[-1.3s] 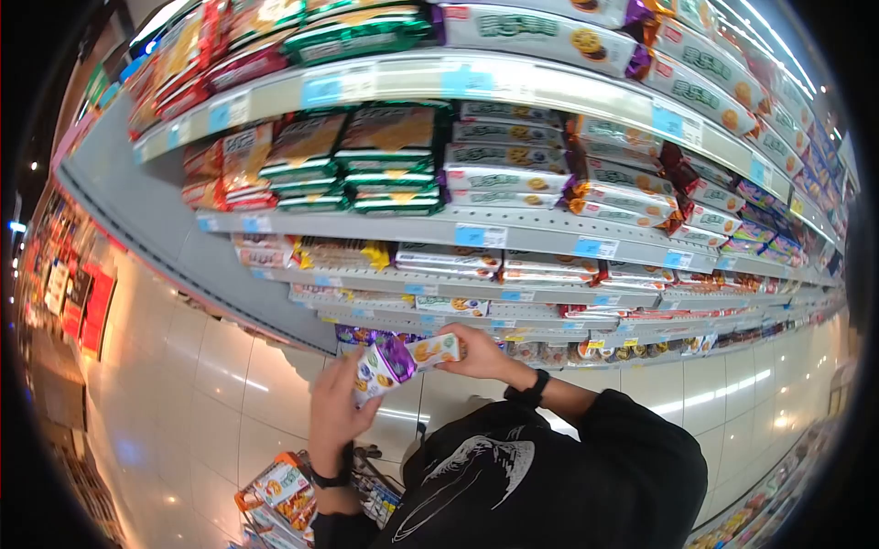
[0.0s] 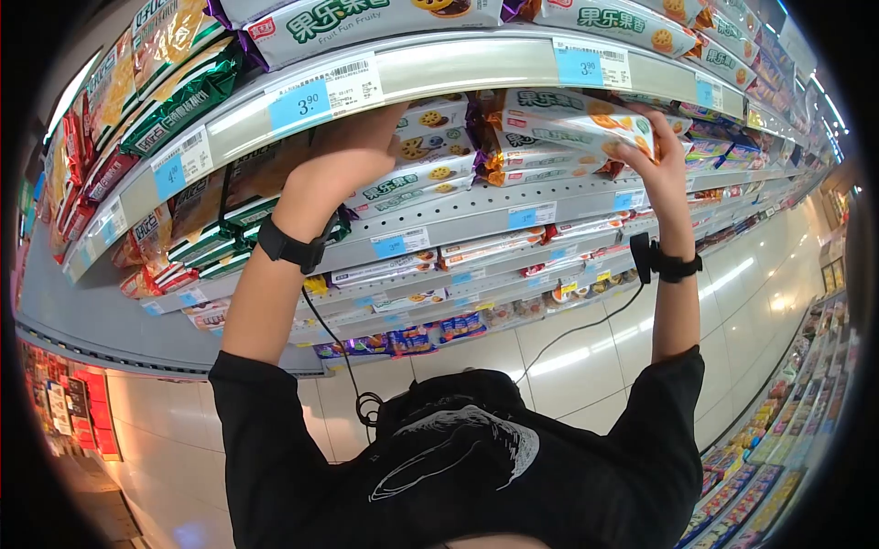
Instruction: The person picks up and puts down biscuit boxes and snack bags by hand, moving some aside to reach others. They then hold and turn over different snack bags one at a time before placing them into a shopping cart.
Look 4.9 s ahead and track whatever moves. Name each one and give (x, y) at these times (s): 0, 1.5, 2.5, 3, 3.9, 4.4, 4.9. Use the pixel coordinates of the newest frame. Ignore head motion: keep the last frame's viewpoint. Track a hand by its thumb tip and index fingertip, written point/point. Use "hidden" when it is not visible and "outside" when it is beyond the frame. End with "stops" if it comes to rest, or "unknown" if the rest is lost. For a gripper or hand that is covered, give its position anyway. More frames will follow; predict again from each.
white and purple blueberry biscuit pack: (423, 118) (422, 115) (417, 120) (423, 130) (397, 129) stops
white and orange biscuit pack: (577, 124) (541, 100) (543, 99) (536, 101) hidden hidden hidden
white and orange biscuit pack: hidden hidden hidden hidden hidden outside (405, 538)
left hand: (395, 134)/(403, 95) (380, 136)/(409, 93) (406, 136)/(397, 88) (413, 141)/(405, 99) (310, 536)/(300, 535) outside outside
right hand: (623, 147)/(628, 111) (574, 103)/(580, 77) (559, 100)/(569, 72) (566, 109)/(571, 92) (329, 432)/(314, 433) outside (396, 528)/(389, 531)

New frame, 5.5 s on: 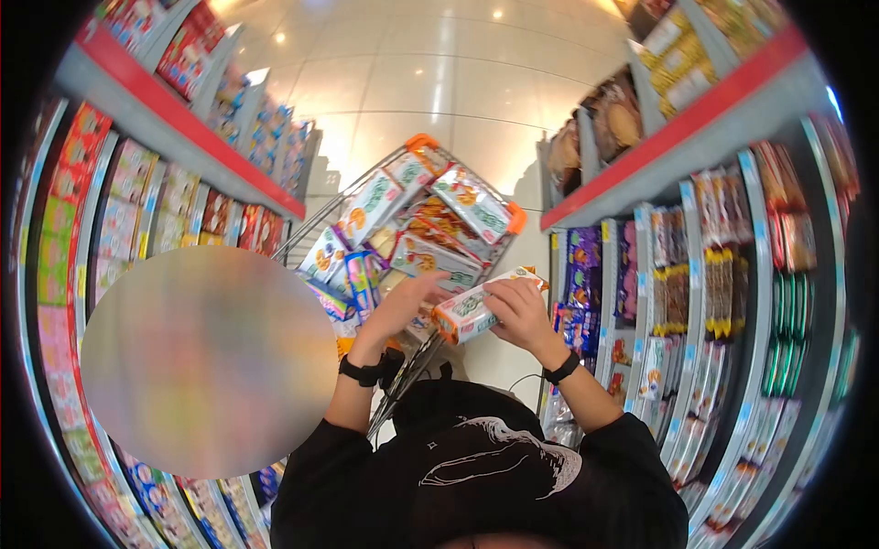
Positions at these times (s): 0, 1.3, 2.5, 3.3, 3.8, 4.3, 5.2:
white and orange biscuit pack: (488, 305) (722, 529) (754, 495) stops
left hand: (435, 283)/(436, 271) (722, 521)/(741, 517) (774, 454)/(782, 455) (763, 467)/(782, 462) (760, 480)/(781, 465) (653, 450)/(662, 442) (381, 308)/(352, 291)
right hand: (493, 318)/(488, 301) (702, 543)/(720, 542) (742, 512)/(755, 508) (744, 514)/(757, 508) (735, 526)/(747, 524) (682, 490)/(693, 481) (456, 308)/(448, 294)

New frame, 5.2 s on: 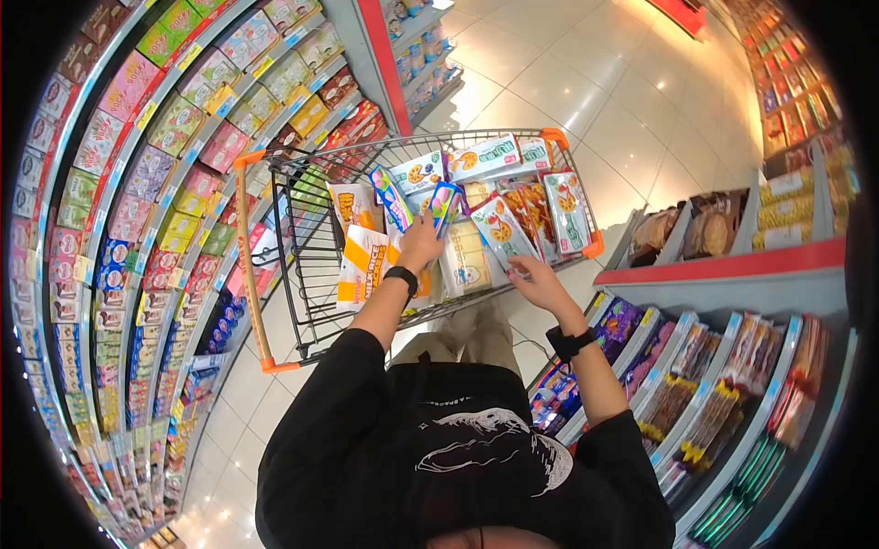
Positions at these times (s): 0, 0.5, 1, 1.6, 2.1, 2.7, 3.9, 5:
long blue and pink biscuit box: (442, 207) (467, 237) (453, 255) stops
white and purple blueberry biscuit pack: (419, 173) (419, 173) (410, 179) (510, 182) (586, 359) (598, 498) (658, 508) hidden
left hand: (443, 241)/(429, 212) (458, 260)/(449, 239) (437, 238)/(425, 229) (411, 199)/(416, 202) (558, 276)/(569, 296) (616, 450)/(614, 445) (686, 484)/(689, 476) (599, 307)/(581, 308)
right hand: (512, 277)/(512, 262) (467, 185)/(468, 176) (424, 186)/(433, 182) (524, 204)/(543, 184) (602, 396)/(613, 386) (583, 525)/(590, 515) (640, 535)/(637, 536) (667, 425)/(659, 414)

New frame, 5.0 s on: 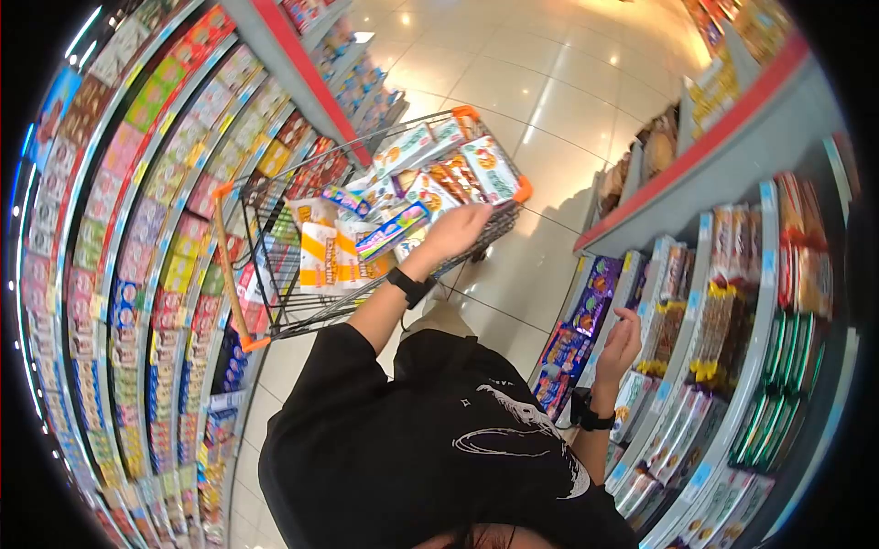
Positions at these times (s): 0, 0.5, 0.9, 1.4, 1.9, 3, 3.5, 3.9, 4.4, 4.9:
white and purple blueberry biscuit pack: (383, 194) (383, 194) (374, 199) (386, 171) (524, 249) (617, 506) (610, 485) (607, 453) (652, 486) (686, 462)
left hand: (488, 209)/(483, 222) (366, 210)/(361, 201) (366, 211)/(360, 203) (359, 214)/(354, 204) (427, 190)/(434, 192) (680, 408)/(677, 408) (659, 427)/(655, 427) (630, 424)/(627, 415) (706, 416)/(717, 415) (701, 417)/(714, 412)
right hand: (627, 320)/(616, 312) (424, 189)/(424, 190) (379, 193)/(393, 188) (392, 169)/(408, 167) (551, 267)/(556, 262) (584, 547)/(590, 539) (578, 528)/(589, 522) (577, 484)/(582, 488) (622, 524)/(624, 518) (661, 511)/(664, 504)

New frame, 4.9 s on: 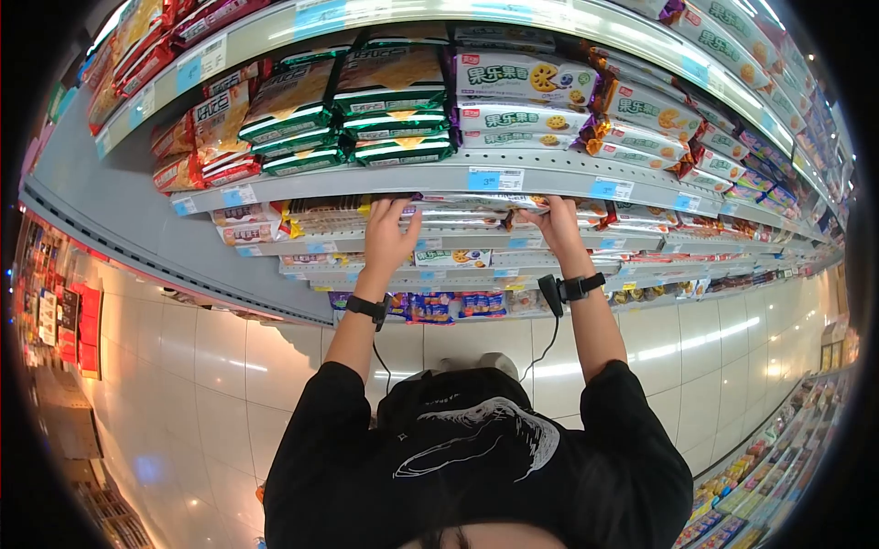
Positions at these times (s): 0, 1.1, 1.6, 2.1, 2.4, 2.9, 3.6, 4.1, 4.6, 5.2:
long blue and pink biscuit box: (394, 536) (394, 536) (394, 536) (394, 536) (394, 536) (376, 525) (389, 543) stops
white and purple blueberry biscuit pack: (474, 205) (454, 200) (448, 205) hidden hidden hidden hidden hidden hidden hidden
white and red strawberry biscuit pack: (352, 492) (352, 492) (352, 492) (352, 492) (352, 492) (354, 496) (338, 529) (362, 548) outside outside
red and orange snack bag: (328, 489) (328, 489) (328, 489) (328, 489) (328, 489) (328, 489) (328, 489) (337, 500) (329, 521) (339, 513)
left hand: (417, 215)/(407, 197) (410, 205)/(390, 190) (411, 271)/(379, 249) (356, 512)/(344, 514) outside (391, 526)/(379, 530) (338, 541)/(342, 539) outside outside outside
right hand: (543, 187)/(534, 182) (519, 169)/(516, 163) (534, 188)/(535, 175) (432, 380)/(424, 379) (373, 444)/(369, 442) (350, 502)/(339, 496) (325, 535)/(327, 533) (339, 502)/(329, 495) (323, 512)/(323, 505) (340, 499)/(336, 495)

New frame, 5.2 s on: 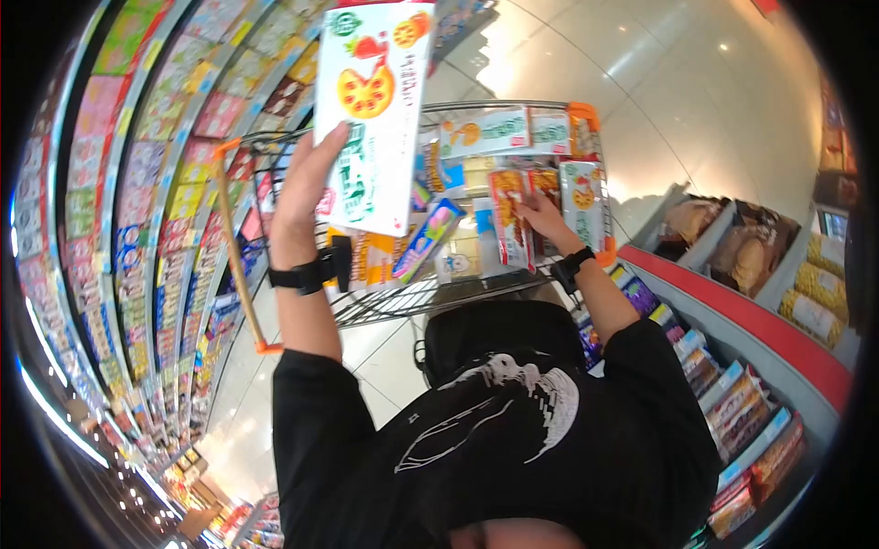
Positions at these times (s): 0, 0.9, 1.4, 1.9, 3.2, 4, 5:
white and red strawberry biscuit pack: (371, 117) (428, 206) (439, 223) (494, 354) (422, 547) outside outside
white and red strawberry biscuit pack: (582, 202) (565, 210) (564, 208) (522, 365) (419, 541) outside outside
left hand: (342, 126)/(357, 121) (410, 219)/(419, 213) (419, 236)/(427, 221) (472, 340)/(489, 319) (426, 534)/(440, 530) outside outside
right hand: (517, 208)/(520, 196) (567, 216)/(582, 203) (569, 223)/(588, 211) (506, 374)/(531, 363) (415, 541)/(426, 533) outside outside

